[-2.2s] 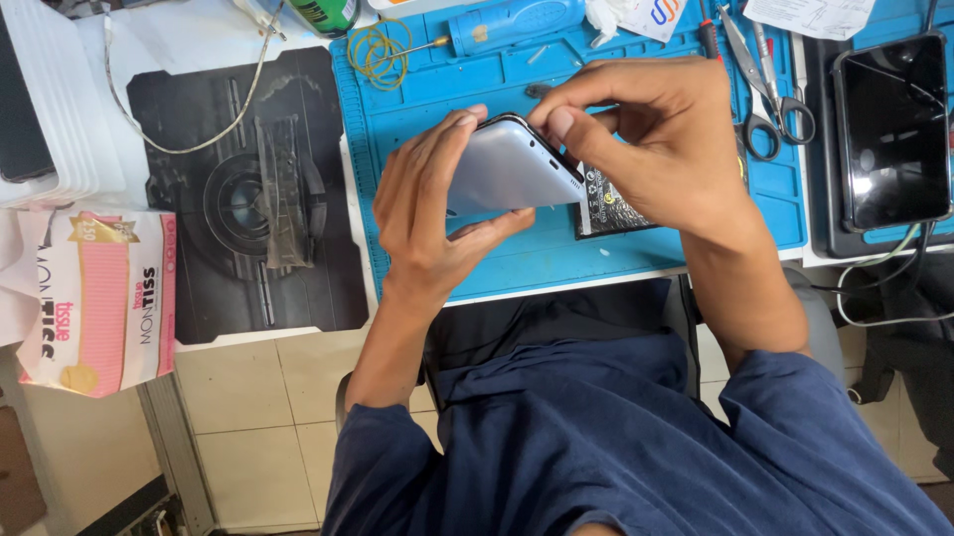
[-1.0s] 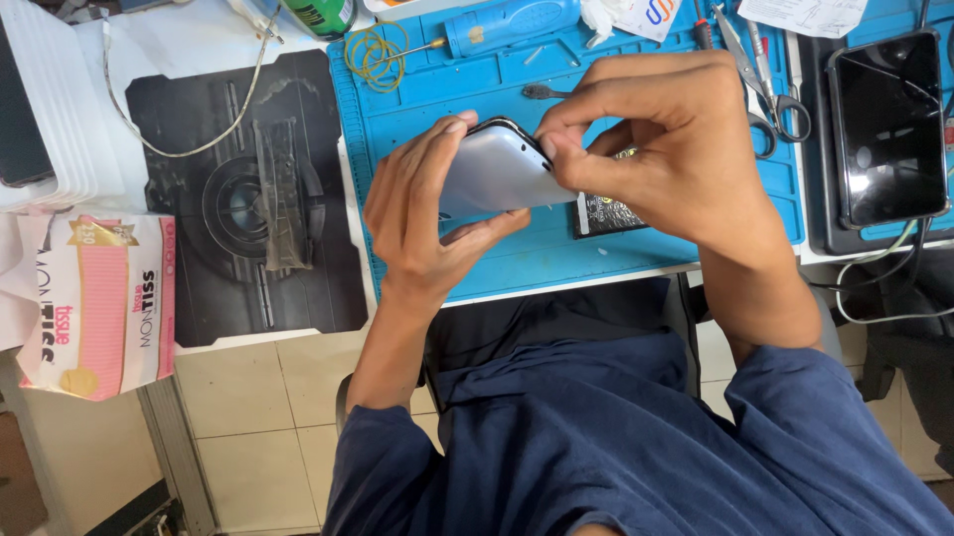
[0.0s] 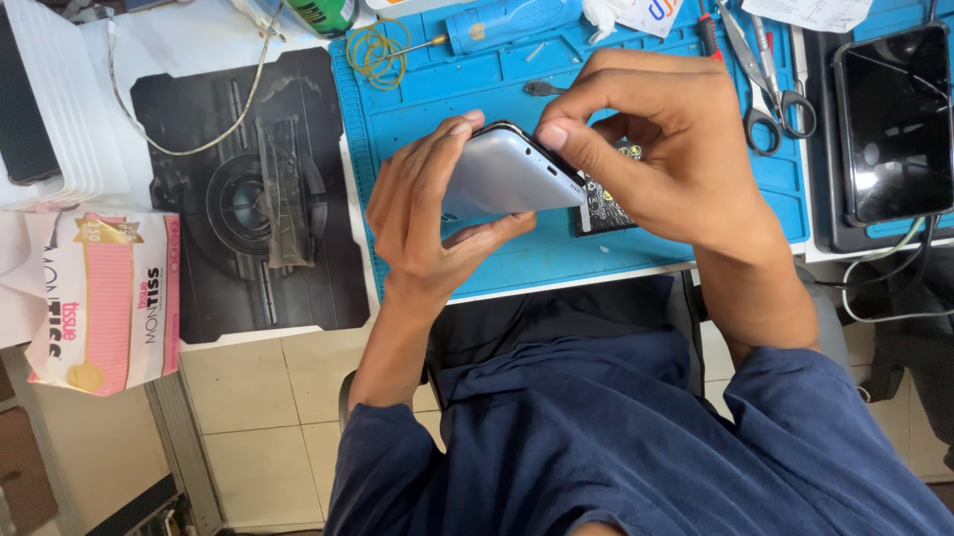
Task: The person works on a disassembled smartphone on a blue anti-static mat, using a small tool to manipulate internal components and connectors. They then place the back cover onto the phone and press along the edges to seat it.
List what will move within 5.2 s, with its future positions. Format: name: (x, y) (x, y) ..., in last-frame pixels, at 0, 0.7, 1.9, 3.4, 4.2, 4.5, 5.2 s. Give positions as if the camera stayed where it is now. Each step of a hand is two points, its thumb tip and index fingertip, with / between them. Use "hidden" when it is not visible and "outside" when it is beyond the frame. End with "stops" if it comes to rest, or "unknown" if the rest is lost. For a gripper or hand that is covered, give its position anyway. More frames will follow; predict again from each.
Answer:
left hand: (538, 193)/(462, 128) (533, 190)/(457, 128) (539, 186)/(459, 128) (539, 199)/(444, 138) (545, 200)/(468, 145) (546, 207)/(469, 147) (545, 207)/(477, 148)
right hand: (549, 128)/(549, 129) (541, 128)/(543, 117) (559, 132)/(551, 134) (583, 105)/(580, 114) (559, 159)/(566, 153) (569, 171)/(572, 159) (576, 175)/(577, 156)

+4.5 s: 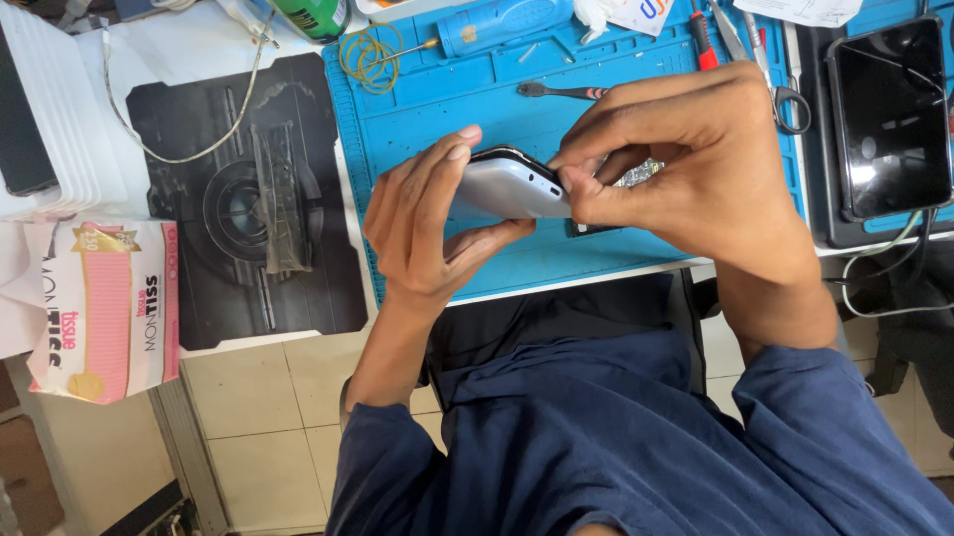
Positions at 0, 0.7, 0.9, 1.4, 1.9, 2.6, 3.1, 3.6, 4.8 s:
left hand: (541, 208)/(460, 151) (540, 209)/(468, 152) (539, 212)/(469, 147) (542, 211)/(471, 155) (546, 212)/(475, 164) (546, 213)/(481, 157) (535, 200)/(456, 146) (538, 208)/(433, 138) (529, 197)/(451, 144)
right hand: (561, 173)/(563, 161) (568, 177)/(568, 158) (574, 175)/(579, 163) (567, 189)/(576, 167) (585, 203)/(595, 181) (586, 181)/(596, 163) (574, 175)/(563, 143) (586, 110)/(563, 122) (570, 156)/(575, 152)

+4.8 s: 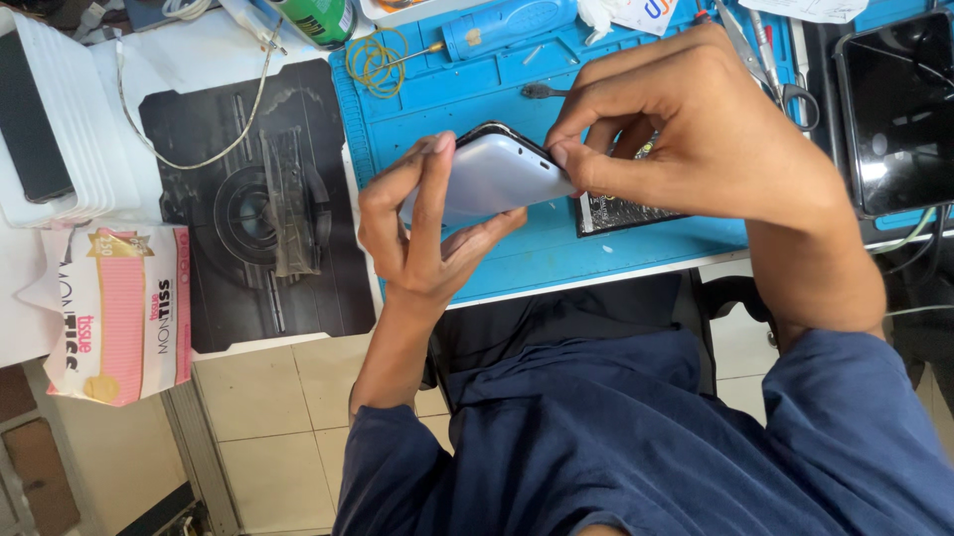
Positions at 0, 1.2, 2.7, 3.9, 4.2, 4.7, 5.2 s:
silver-blue smartphone: (487, 176) (494, 180) (486, 188) (478, 184) (479, 185) (479, 185) (465, 186)
left hand: (527, 195)/(447, 143) (534, 201)/(447, 149) (532, 207)/(433, 158) (523, 200)/(430, 154) (522, 202)/(432, 156) (523, 200)/(431, 158) (518, 202)/(401, 151)
right hand: (565, 152)/(570, 148) (590, 162)/(574, 152) (590, 195)/(572, 166) (569, 178)/(566, 162) (566, 174)/(566, 157) (563, 189)/(563, 167) (594, 170)/(590, 164)

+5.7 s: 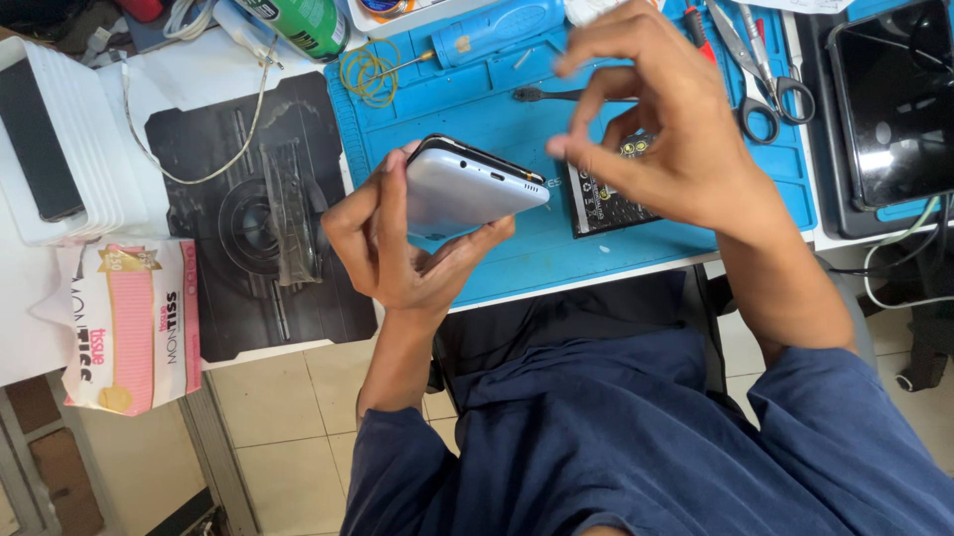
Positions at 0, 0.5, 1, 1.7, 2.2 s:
left hand: (516, 207)/(394, 157) (517, 205)/(410, 161) (517, 200)/(425, 161) stops
right hand: (572, 124)/(583, 129) (561, 171)/(541, 162) (559, 185)/(563, 169) (580, 99)/(593, 133) (566, 161)/(548, 163)

